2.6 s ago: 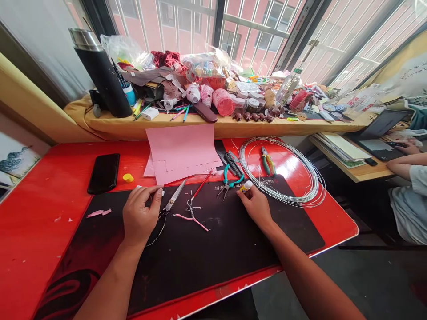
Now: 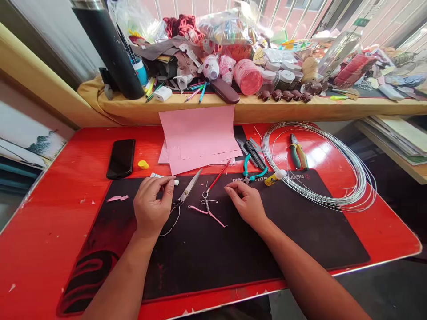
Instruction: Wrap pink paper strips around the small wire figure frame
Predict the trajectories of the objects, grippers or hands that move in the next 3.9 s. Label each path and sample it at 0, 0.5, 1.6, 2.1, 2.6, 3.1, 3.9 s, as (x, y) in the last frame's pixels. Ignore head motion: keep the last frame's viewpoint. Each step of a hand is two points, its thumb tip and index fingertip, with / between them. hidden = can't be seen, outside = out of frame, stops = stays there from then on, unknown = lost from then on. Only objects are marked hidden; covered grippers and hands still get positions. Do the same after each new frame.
left hand: (172, 180)/(176, 179) (175, 181)/(179, 180) (178, 182)/(182, 181) stops

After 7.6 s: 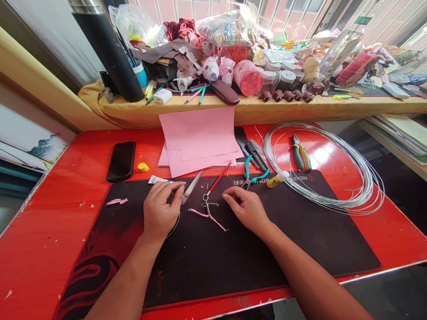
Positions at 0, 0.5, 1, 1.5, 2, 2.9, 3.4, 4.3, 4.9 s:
right hand: (225, 195)/(224, 198) (225, 195)/(224, 198) (225, 196)/(223, 198) (224, 196)/(223, 199) (224, 196)/(224, 199) (224, 196)/(223, 200) (216, 206)/(217, 204) stops

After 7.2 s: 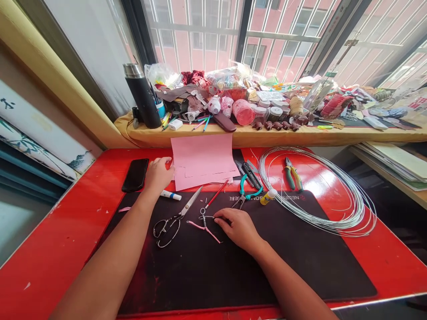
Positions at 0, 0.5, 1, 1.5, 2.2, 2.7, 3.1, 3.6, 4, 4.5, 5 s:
pink paper sheet with notched edge: (203, 157) (203, 158) (189, 152) (158, 152) (161, 162) (159, 162) (159, 163) (160, 166) (162, 167) stops
metal scissors: (180, 215) (180, 215) (180, 215) (180, 215) (180, 219) (178, 243) (180, 243) (180, 261) (187, 262) (189, 259) (182, 267)
left hand: (174, 166)/(172, 160) (177, 157)/(175, 155) (159, 151)/(155, 148) (132, 175)/(125, 177) (135, 186)/(131, 186) (134, 187)/(131, 185) (134, 188)/(131, 186) (134, 188)/(132, 187) (136, 188)/(133, 187) stops
right hand: (217, 219)/(214, 219) (217, 218)/(214, 218) (218, 217)/(214, 218) (184, 243)/(182, 244) (150, 258)/(155, 244) (161, 282)/(170, 272) (171, 276)/(171, 264) (185, 307)/(176, 278) (194, 277)/(194, 261) (198, 272)/(192, 256) (183, 297)/(185, 268)

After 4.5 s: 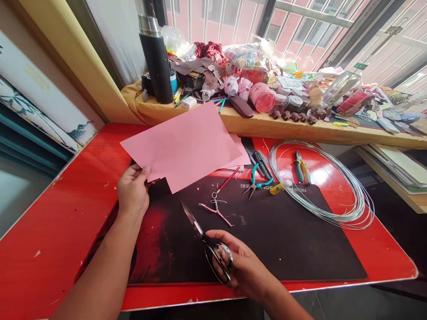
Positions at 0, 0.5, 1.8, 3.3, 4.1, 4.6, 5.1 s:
pink paper sheet with notched edge: (183, 147) (183, 148) (183, 145) (192, 150) stops
metal scissors: (204, 238) (198, 245) hidden (196, 225) stops
left hand: (153, 165)/(146, 165) (152, 165)/(146, 165) (148, 164)/(144, 165) (157, 167)/(153, 165) (158, 167)/(154, 166) stops
right hand: (220, 251)/(207, 236) (206, 273)/(199, 246) unknown

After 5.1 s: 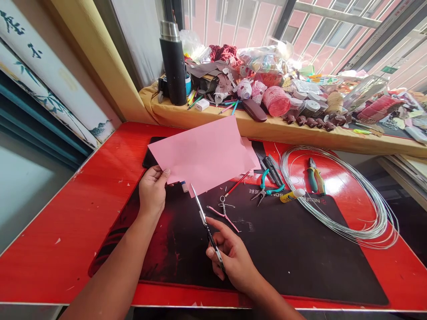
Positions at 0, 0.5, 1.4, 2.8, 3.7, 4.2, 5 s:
pink paper sheet with notched edge: (203, 155) (205, 157) (207, 159) (169, 135) (165, 135) (168, 136) (174, 138)
metal scissors: (206, 226) (207, 226) (206, 224) (200, 209) (196, 208) (194, 207) (197, 203)
left hand: (171, 168)/(168, 166) (174, 171)/(170, 167) (176, 171)/(172, 167) (174, 172)/(165, 166) (172, 172)/(164, 163) (175, 172)/(165, 162) (179, 175)/(169, 164)
right hand: (205, 248)/(204, 219) (207, 246)/(204, 219) (206, 245)/(204, 219) (198, 234)/(200, 207) (189, 228)/(196, 202) (188, 226)/(194, 200) (190, 220)/(197, 197)

